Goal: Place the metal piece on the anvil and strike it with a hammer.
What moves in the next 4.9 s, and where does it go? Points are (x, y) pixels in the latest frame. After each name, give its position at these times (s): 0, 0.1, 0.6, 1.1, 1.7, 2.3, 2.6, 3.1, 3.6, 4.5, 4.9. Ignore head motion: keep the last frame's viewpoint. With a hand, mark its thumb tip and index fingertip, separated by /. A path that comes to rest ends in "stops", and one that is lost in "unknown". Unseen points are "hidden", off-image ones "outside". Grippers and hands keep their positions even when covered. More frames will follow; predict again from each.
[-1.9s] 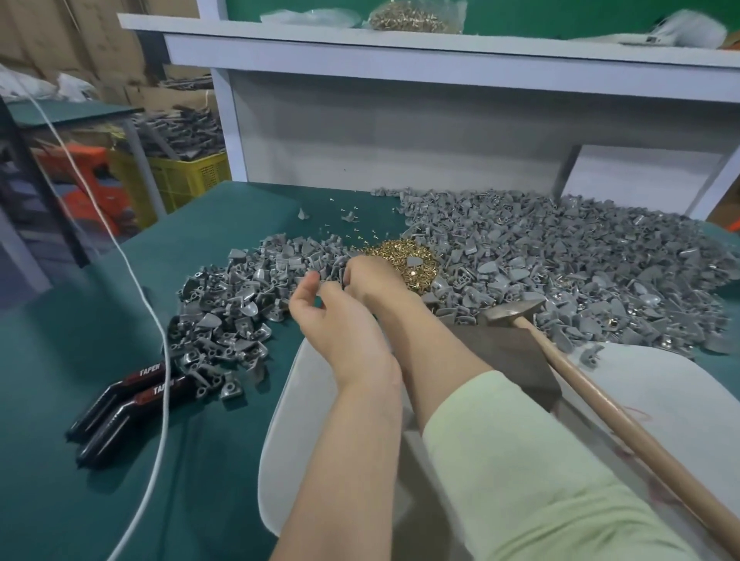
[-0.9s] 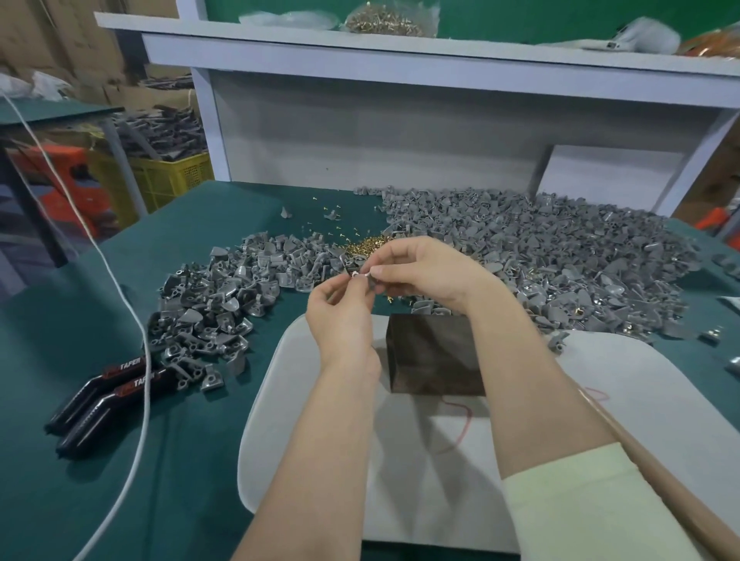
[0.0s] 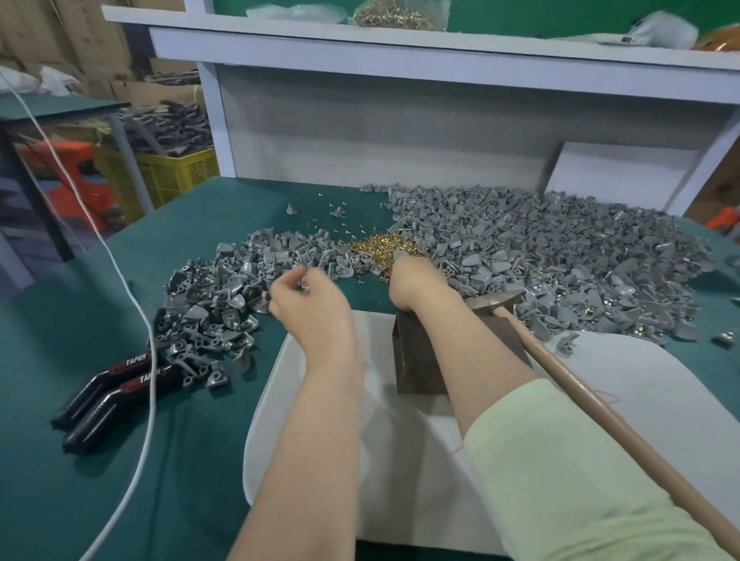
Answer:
small gray metal piece: (301, 285) (310, 285) (358, 288) (405, 291) (472, 310) (472, 305) (470, 306) (460, 323) (458, 325) (452, 319) (459, 322)
left hand: (312, 273)/(306, 266) (343, 281)/(328, 268) (372, 338)/(373, 320) (407, 290)/(418, 290) (468, 327)/(483, 296) (470, 309)/(477, 312) (469, 302)/(474, 307) (453, 326)/(461, 325) (453, 326)/(458, 328) (443, 323)/(449, 326) (450, 324)/(455, 331)
right hand: (405, 288)/(401, 270) (403, 292)/(399, 281) (399, 287)/(400, 287) (437, 265)/(422, 265) (486, 301)/(484, 293) (475, 305)/(477, 292) (470, 299)/(470, 305) (465, 317)/(462, 321) (466, 316)/(461, 319) (469, 312)/(455, 313) (474, 313)/(460, 313)

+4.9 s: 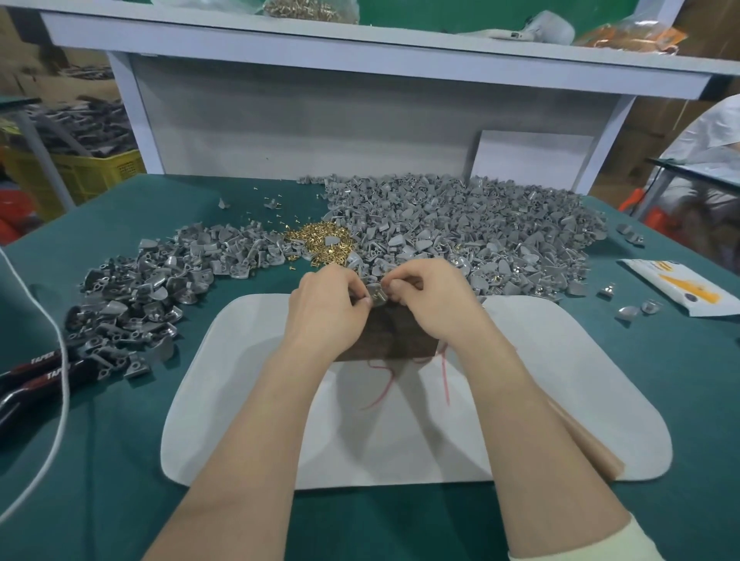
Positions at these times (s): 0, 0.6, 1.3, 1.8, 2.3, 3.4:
wooden-handled hammer: (572, 430) (572, 430) (572, 430) (494, 333) (505, 325) (506, 333)
small gray metal piece: (376, 294) (372, 295) (372, 297) (370, 293) (358, 290) (355, 293)
left hand: (368, 296)/(371, 301) (364, 296)/(370, 299) (366, 296)/(370, 301) (356, 292)/(357, 303) (350, 291)/(350, 295) (350, 291)/(349, 294)
right hand: (390, 284)/(378, 285) (378, 281)/(373, 290) (379, 284)/(372, 295) (437, 298)/(445, 303) (410, 265)/(396, 234) (402, 280)/(385, 249)

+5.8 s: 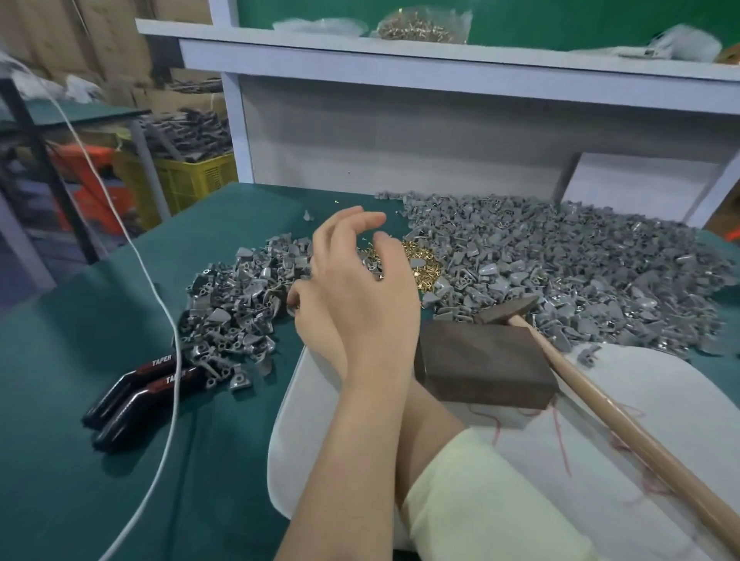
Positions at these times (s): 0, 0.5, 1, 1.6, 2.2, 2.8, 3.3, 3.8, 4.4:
small gray metal piece: hidden (435, 266) (475, 330) (407, 260) (418, 264) (465, 295) (496, 321) (495, 314) (492, 331)
left hand: (377, 233)/(389, 215) (422, 264)/(425, 243) (487, 335)/(481, 334) (399, 256)/(404, 256) (410, 265)/(416, 257) (466, 293)/(473, 294) (496, 322)/(498, 314) (487, 306)/(495, 315) (489, 330)/(487, 320)

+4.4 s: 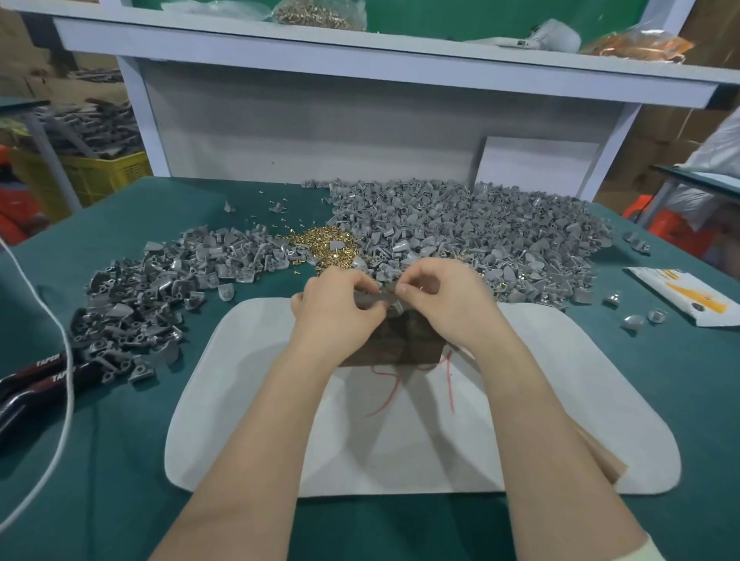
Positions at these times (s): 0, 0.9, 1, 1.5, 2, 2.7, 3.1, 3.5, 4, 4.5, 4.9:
wooden-handled hammer: (593, 450) (593, 450) (593, 450) (593, 450) (593, 450) (593, 450) (593, 450) (593, 450) (593, 450) (593, 450) (496, 366)
left hand: (386, 297)/(385, 288) (387, 301)/(386, 302) (385, 300)/(384, 303) (382, 299)/(384, 303) (385, 306)/(385, 310) (384, 306)/(384, 305) (383, 308)/(381, 306) (382, 305)/(386, 308) (382, 305)/(384, 308) (381, 305)/(384, 308) (376, 302)/(377, 310)
right hand: (396, 286)/(395, 291) (392, 294)/(390, 297) (392, 294)/(389, 298) (395, 293)/(391, 301) (402, 292)/(388, 294) (396, 299)/(387, 297) (393, 297)/(389, 296) (396, 297)/(386, 300) (390, 295)/(386, 298) (389, 296)/(387, 301) (439, 301)/(466, 337)

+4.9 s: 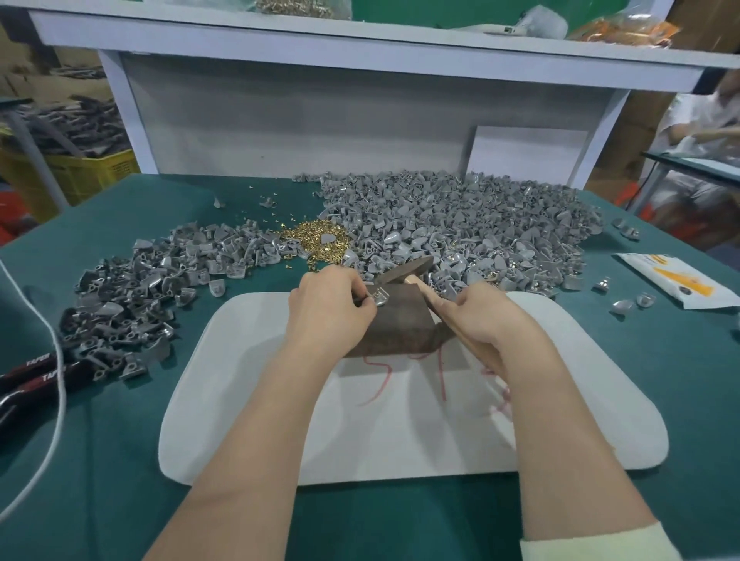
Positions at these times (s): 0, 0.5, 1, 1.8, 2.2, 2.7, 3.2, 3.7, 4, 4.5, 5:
wooden-handled hammer: (486, 353) (486, 313) (500, 316) (493, 317) (488, 323) (469, 325) (492, 361) (492, 361) (492, 361) (438, 299) (491, 319)
small gray metal piece: (379, 296) (352, 288) (350, 289) (350, 290) (350, 288) (372, 293) stops
left hand: (367, 293)/(368, 301) (343, 289)/(343, 301) (344, 289)/(341, 301) (343, 288)/(340, 303) (339, 289)/(337, 299) (360, 291)/(365, 299) (362, 292)/(364, 294) (362, 286)/(361, 291) (362, 286)/(362, 290) (363, 289)/(364, 295) (359, 288)/(358, 295)
right hand: (430, 290)/(457, 325) (434, 267)/(423, 251) (413, 282)/(388, 243) (416, 270)/(393, 226) (419, 273)/(402, 235) (425, 279)/(429, 282) (373, 277)/(374, 280) (382, 276)/(379, 279) (385, 276)/(380, 281) (432, 256)/(423, 257) (437, 277)/(442, 275)

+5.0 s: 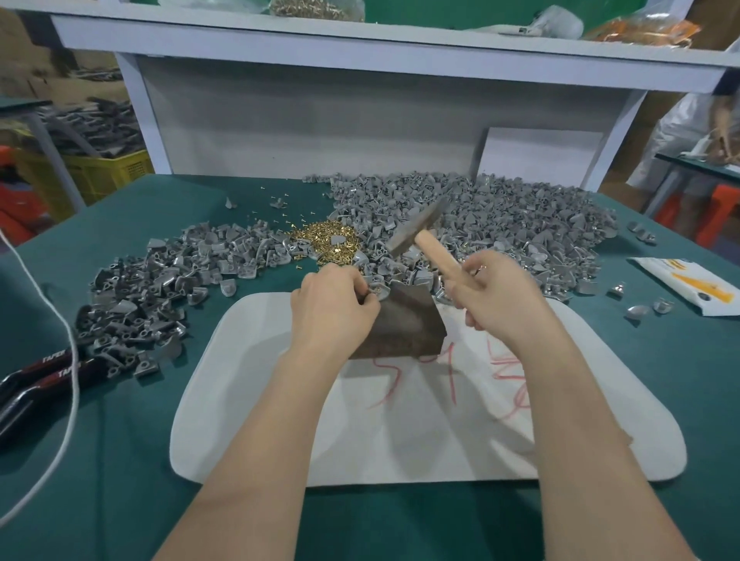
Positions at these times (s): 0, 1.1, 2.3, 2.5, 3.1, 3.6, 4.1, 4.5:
wooden-handled hammer: (503, 324) (512, 307) (515, 374) stops
small gray metal piece: (379, 294) (358, 292) (385, 295) stops
left hand: (369, 291)/(368, 297) (350, 286)/(348, 292) (384, 299)/(378, 301) (385, 296)/(377, 302) (379, 297)/(379, 298) (381, 296)/(380, 298) (383, 297)/(382, 300) (378, 292)/(380, 294)
right hand: (448, 280)/(453, 278) (432, 263)/(418, 226) (388, 286)/(389, 287) (390, 284)/(391, 289) (395, 284)/(391, 291) (395, 285)/(391, 292) (391, 287)/(386, 286) (388, 285)/(386, 289)

